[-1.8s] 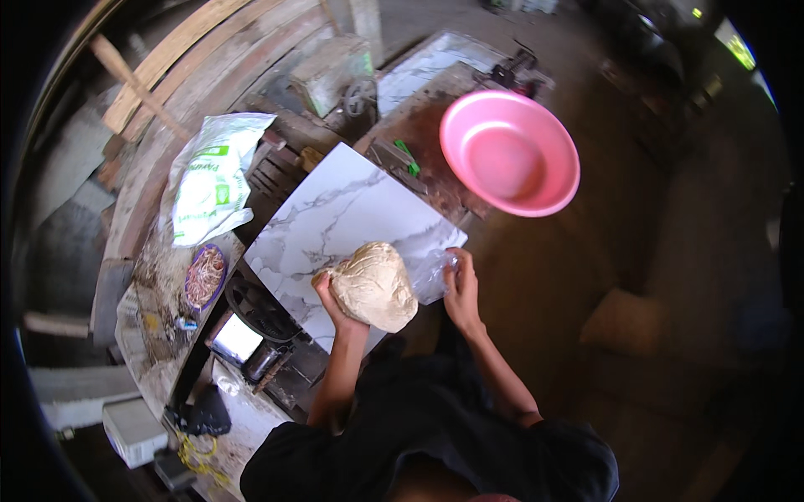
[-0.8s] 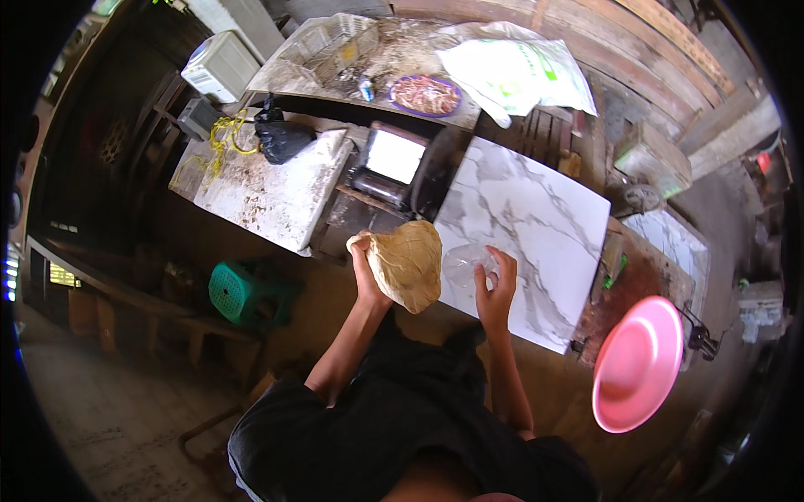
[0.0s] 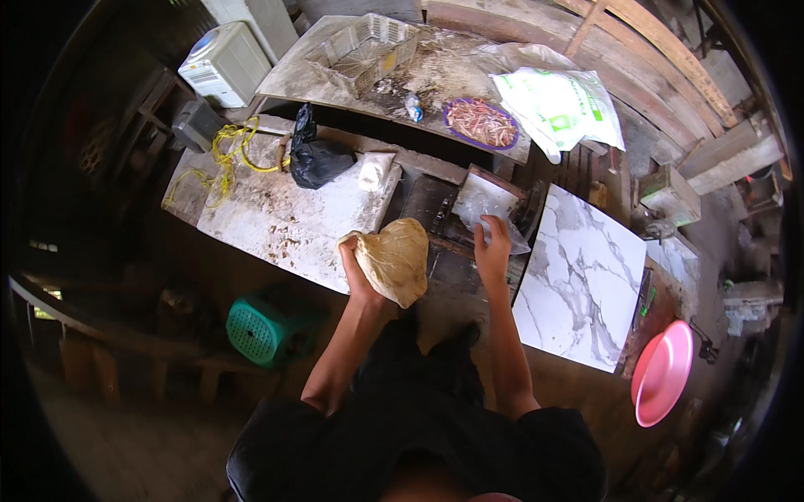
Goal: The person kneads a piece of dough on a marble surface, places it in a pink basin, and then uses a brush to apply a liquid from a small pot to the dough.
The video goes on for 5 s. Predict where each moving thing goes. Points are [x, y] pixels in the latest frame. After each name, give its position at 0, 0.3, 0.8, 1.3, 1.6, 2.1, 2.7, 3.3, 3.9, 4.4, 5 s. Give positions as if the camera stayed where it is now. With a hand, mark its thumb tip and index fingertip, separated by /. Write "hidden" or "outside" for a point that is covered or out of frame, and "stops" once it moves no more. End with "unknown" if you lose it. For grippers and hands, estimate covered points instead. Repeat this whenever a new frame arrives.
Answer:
lump of pale dough: [393, 260] [434, 248] [531, 277] [559, 270] [531, 264] [520, 271] [504, 280] [503, 263] [517, 276] [508, 289] [514, 276]
left hand: [349, 240]/[379, 234] [390, 221]/[415, 220] [523, 287]/[535, 246] [539, 298]/[544, 238] [519, 252]/[521, 229] [522, 273]/[520, 251] [500, 282]/[498, 265] [488, 241]/[490, 247] [515, 285]/[519, 247] [504, 309]/[513, 274] [511, 282]/[512, 258]
right hand: [476, 232]/[482, 224] [435, 298]/[470, 245] [495, 321]/[549, 276] [541, 300]/[583, 278] [533, 291]/[534, 268] [521, 303]/[526, 283] [505, 302]/[518, 284] [513, 279]/[522, 274] [521, 288]/[525, 270] [508, 295]/[511, 283] [513, 298]/[527, 266]

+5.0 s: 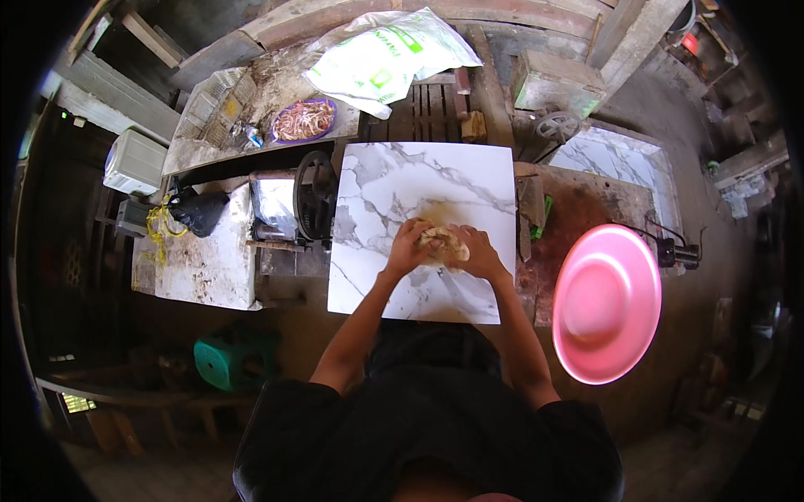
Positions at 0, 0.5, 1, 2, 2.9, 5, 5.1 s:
lump of pale dough: [442, 243] [438, 248] [433, 227] [422, 227] [416, 227] [508, 228] [517, 229]
left hand: [439, 250]/[433, 227] [435, 273]/[429, 231] [432, 241]/[423, 216] [428, 225]/[408, 211] [408, 222]/[406, 218] [443, 236]/[446, 218] [450, 232]/[452, 218]
right hand: [450, 266]/[453, 230] [449, 278]/[449, 243] [450, 237]/[450, 219] [427, 230]/[443, 192] [415, 235]/[427, 219] [455, 275]/[463, 231] [444, 280]/[467, 224]

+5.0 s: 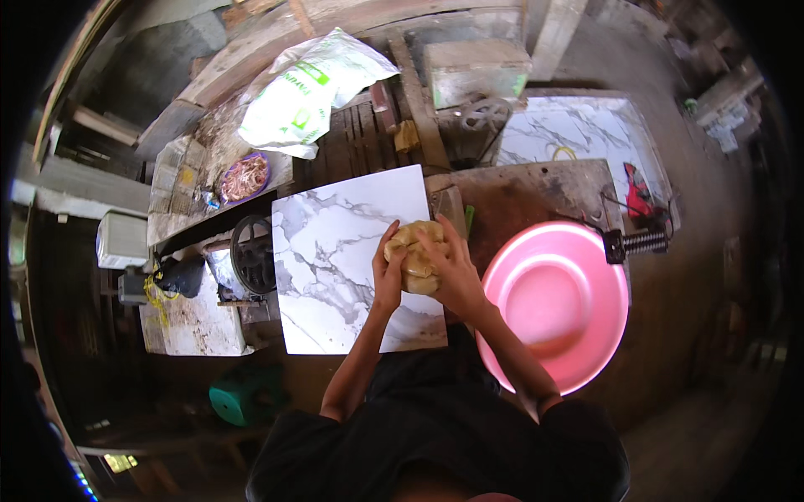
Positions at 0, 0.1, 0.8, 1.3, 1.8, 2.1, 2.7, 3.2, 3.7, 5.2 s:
lump of pale dough: [418, 255] [425, 255] [525, 305] [530, 310] [529, 304] [522, 308] [521, 289] [527, 329] stops
left hand: [404, 250]/[404, 231] [409, 245]/[409, 230] [497, 298]/[503, 266] [503, 296]/[508, 273] [505, 279]/[507, 274] [503, 288]/[505, 281] [516, 246]/[511, 244] [495, 298]/[498, 297] [539, 329]/[539, 327] [587, 281]/[581, 281]
right hand: [426, 284]/[420, 242] [415, 292]/[420, 236] [485, 308]/[515, 285] [493, 301]/[514, 291] [487, 296]/[512, 286] [485, 308]/[524, 277] [519, 270]/[527, 264] [515, 301]/[522, 296] [553, 361]/[555, 360] [602, 278]/[603, 269]

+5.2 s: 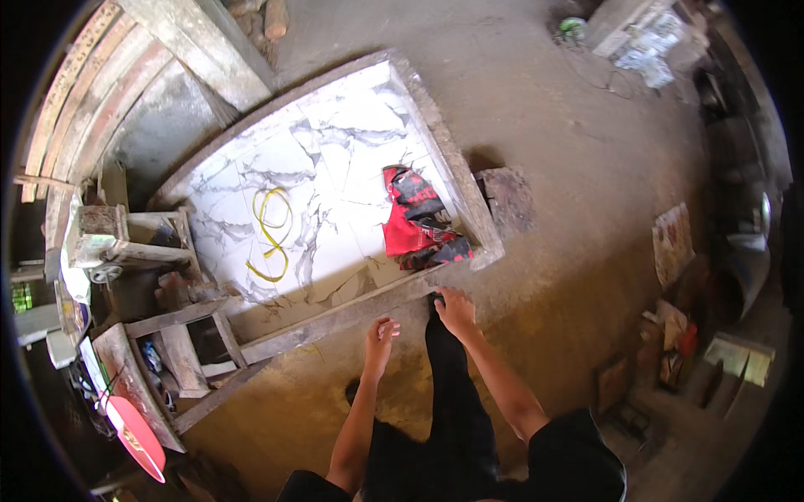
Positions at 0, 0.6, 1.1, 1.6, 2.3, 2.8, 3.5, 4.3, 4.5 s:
red and black cloth: [418, 222] [413, 220] [374, 316] [347, 454] [229, 477] [193, 440] [149, 340] [158, 379] [168, 399]
left hand: [392, 325]/[393, 321] [409, 283]/[406, 278] [381, 296]/[371, 279] [308, 395]/[302, 394] [249, 452]/[227, 447] [206, 402]/[192, 394] [147, 393]/[143, 383] [154, 384]/[156, 377] [154, 376]/[156, 369]
right hand: [436, 306]/[439, 293] [439, 271]/[439, 265] [405, 302]/[398, 307] [329, 405]/[286, 411] [218, 421]/[211, 433] [203, 404]/[185, 401] [152, 306]/[132, 305] [212, 355]/[192, 329] [233, 367]/[218, 345]

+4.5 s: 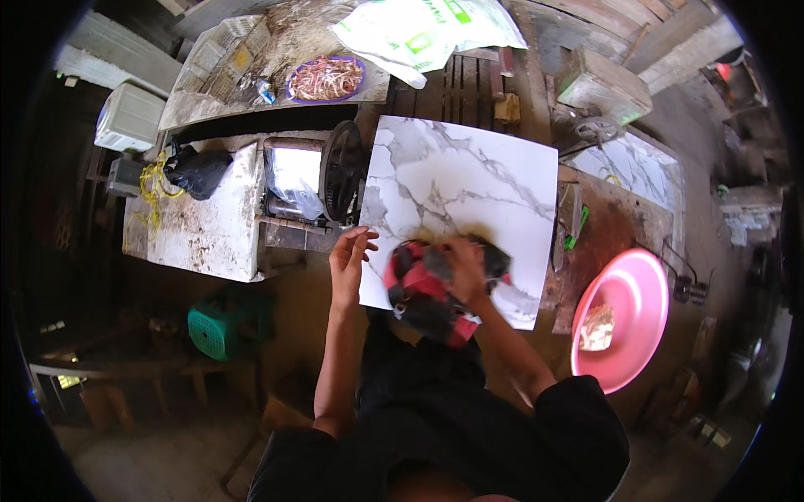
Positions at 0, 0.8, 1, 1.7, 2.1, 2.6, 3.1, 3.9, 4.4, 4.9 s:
red and black cloth: [437, 284] [469, 231] [445, 278] [417, 240] [386, 271] [437, 229] [508, 205] [400, 203] [405, 209] [413, 229]
left hand: [362, 240]/[367, 232] [352, 258]/[359, 253] [360, 253]/[367, 248] [336, 268]/[343, 263] [341, 279]/[346, 273] [329, 261]/[335, 256] [328, 245]/[334, 241] [341, 238]/[347, 233] [350, 229]/[355, 225] [338, 241]/[343, 237]
right hand: [441, 278]/[445, 248] [446, 230]/[472, 210] [433, 286]/[442, 264] [410, 250]/[420, 221] [380, 278]/[381, 257] [422, 238]/[439, 217] [500, 212]/[525, 200] [402, 217]/[403, 191] [402, 226]/[403, 198] [406, 251]/[415, 217]

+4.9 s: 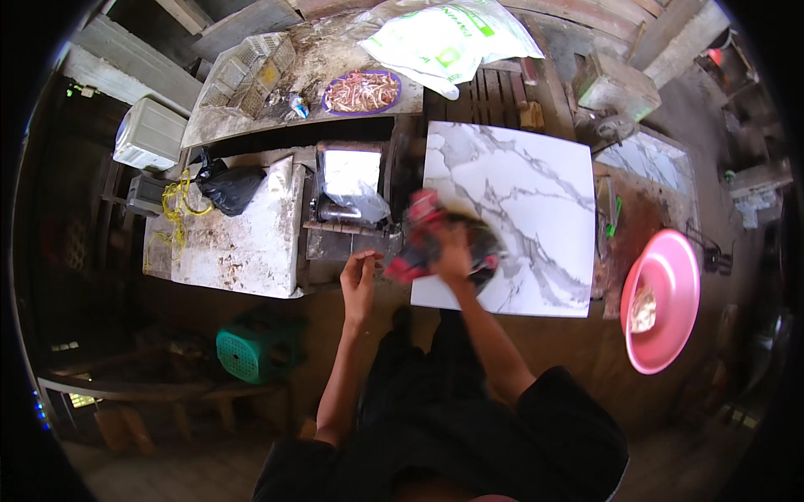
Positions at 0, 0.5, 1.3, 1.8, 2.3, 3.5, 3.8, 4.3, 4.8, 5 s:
red and black cloth: [440, 245] [491, 223] [451, 273] [444, 261] [493, 218] [545, 260] [453, 270] [506, 261] [539, 244] [458, 273]
left hand: [369, 261]/[374, 256] [376, 254]/[380, 249] [394, 254]/[399, 248] [400, 240]/[405, 234] [402, 240]/[406, 234] [430, 243]/[435, 240] [413, 261]/[417, 255] [421, 267]/[419, 249] [420, 261]/[420, 244] [400, 248]/[398, 237]
right hand: [434, 267]/[441, 233] [463, 244]/[474, 224] [452, 285]/[458, 256] [430, 277]/[431, 253] [470, 239]/[480, 215] [552, 258]/[575, 242] [443, 279]/[450, 256] [507, 266]/[511, 245] [528, 244]/[536, 223] [455, 282]/[449, 263]

